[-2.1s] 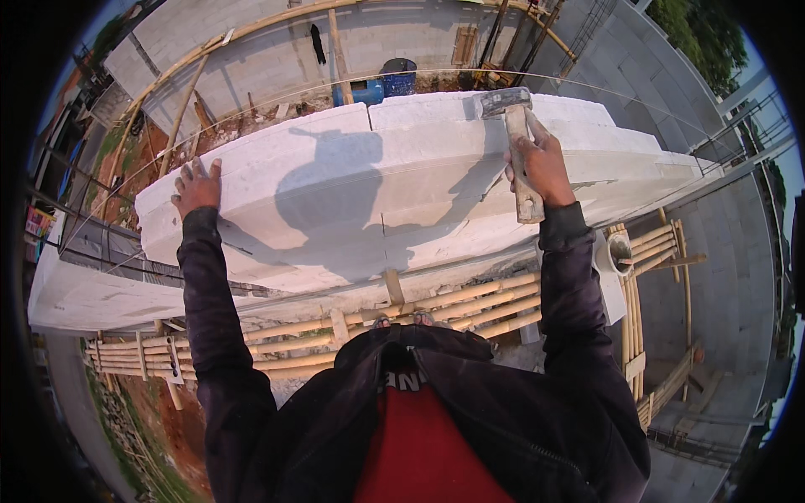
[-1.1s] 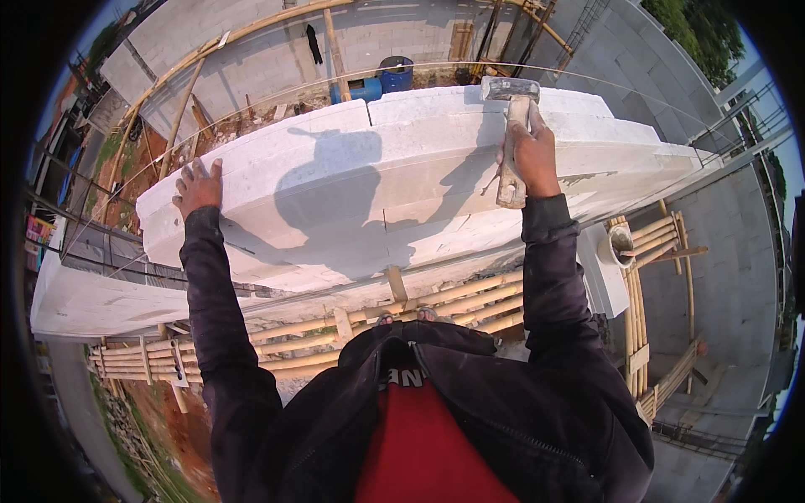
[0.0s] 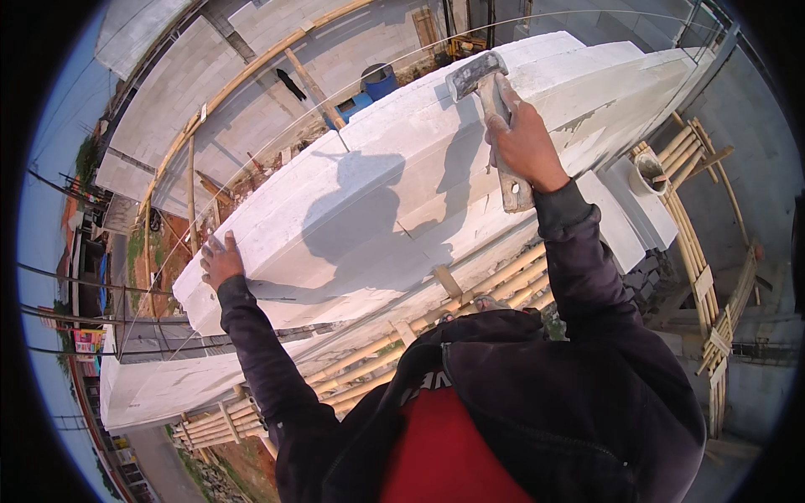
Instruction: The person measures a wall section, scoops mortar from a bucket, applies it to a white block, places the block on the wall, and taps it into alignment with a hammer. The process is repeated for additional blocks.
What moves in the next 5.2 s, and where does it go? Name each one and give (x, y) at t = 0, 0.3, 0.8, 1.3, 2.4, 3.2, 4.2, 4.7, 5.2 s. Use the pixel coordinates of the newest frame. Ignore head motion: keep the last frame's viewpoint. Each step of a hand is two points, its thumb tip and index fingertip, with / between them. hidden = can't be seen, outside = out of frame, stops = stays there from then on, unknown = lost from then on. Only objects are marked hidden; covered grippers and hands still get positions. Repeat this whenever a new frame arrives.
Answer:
hammer with wooden handle: (493, 107) (497, 97) (484, 113) (479, 119) (565, 220) (562, 220) (525, 126) (480, 144) (443, 150)
right hand: (488, 118)/(495, 87) (485, 117)/(495, 90) (486, 122)/(482, 90) (482, 120)/(480, 86) (553, 222)/(555, 225) (556, 221)/(555, 222) (511, 130)/(511, 126) (474, 135)/(475, 130) (439, 155)/(434, 153)

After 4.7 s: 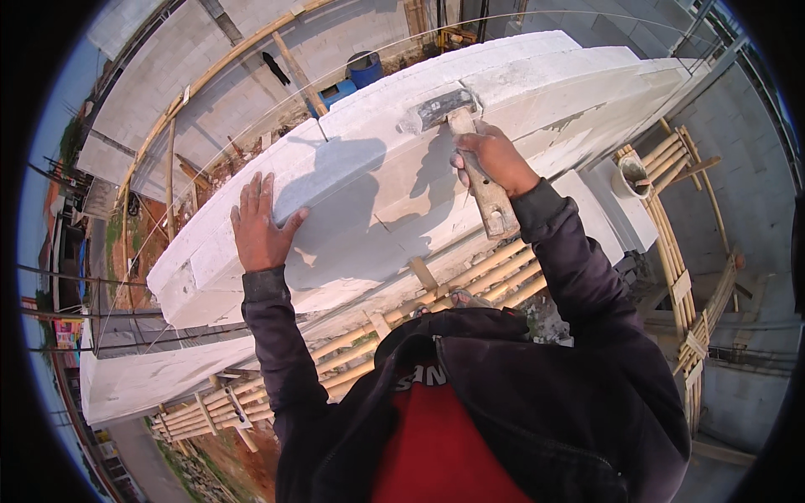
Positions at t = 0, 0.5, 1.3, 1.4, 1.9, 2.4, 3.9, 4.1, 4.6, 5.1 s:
hammer with wooden handle: (465, 138) (426, 142) (456, 152) (460, 145) (423, 128) (428, 108) (443, 130) (438, 103) (422, 115) (412, 113)
left hand: (302, 213)/(267, 176) (299, 213)/(269, 175) (196, 275)/(177, 277) (210, 263)/(189, 244) (259, 262)/(229, 222) stops
right hand: (460, 129)/(461, 124) (422, 148)/(416, 145) (469, 175)/(458, 176) (463, 181)/(465, 173) (441, 164)/(453, 150) (447, 154)/(461, 145) (461, 160)/(479, 149) (449, 153)/(466, 141) (443, 153)/(456, 137) (430, 160)/(444, 149)

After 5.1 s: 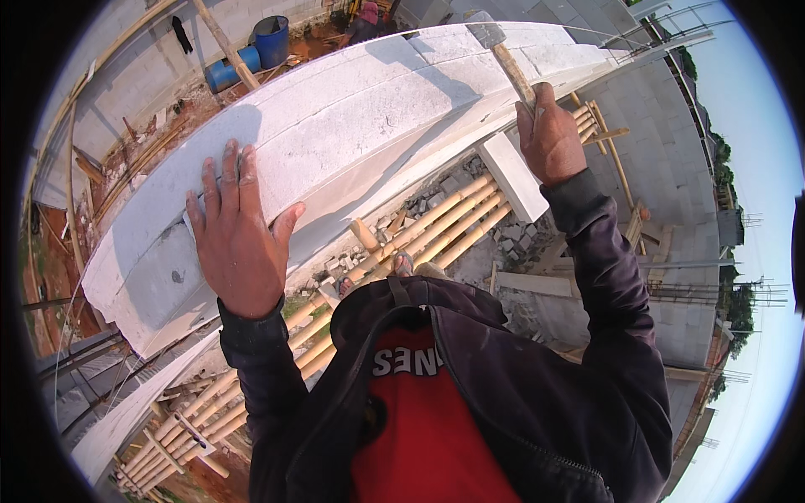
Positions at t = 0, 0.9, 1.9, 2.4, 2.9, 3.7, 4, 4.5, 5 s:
hammer with wooden handle: (509, 68) (512, 65) (523, 82) (531, 71) (531, 92) (540, 93) (544, 95) (531, 74) (528, 101)
right hand: (521, 110)/(534, 105) (521, 107)/(535, 102) (535, 116)/(546, 108) (545, 108)/(554, 98) (550, 125)/(556, 113) (552, 129)/(558, 114) (552, 130)/(559, 113) (547, 120)/(553, 109) (550, 137)/(554, 125)

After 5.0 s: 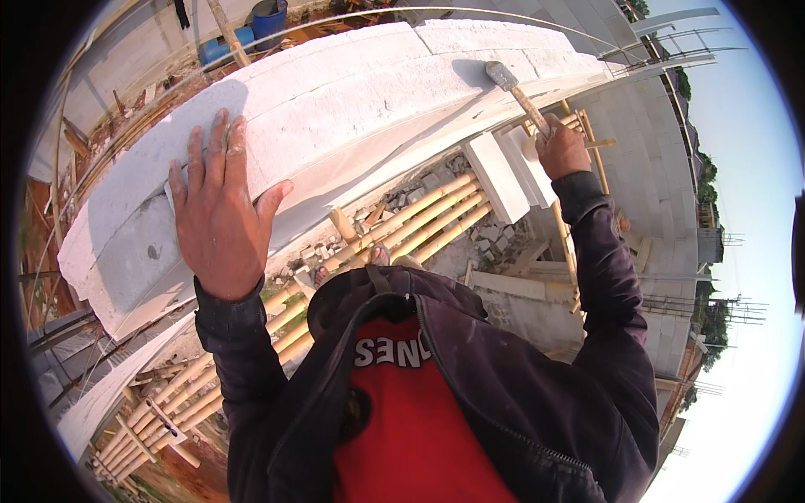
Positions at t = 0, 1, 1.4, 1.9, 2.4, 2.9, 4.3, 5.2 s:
hammer with wooden handle: (521, 98) (520, 79) (523, 72) (500, 72) (499, 78) (507, 71) (513, 99) (523, 99)
right hand: (540, 136)/(545, 124) (538, 123)/(543, 106) (526, 118)/(535, 98) (522, 109)/(525, 96) (512, 116)/(518, 101) (528, 119)/(531, 105) (536, 136)/(540, 121) (542, 140)/(546, 124)

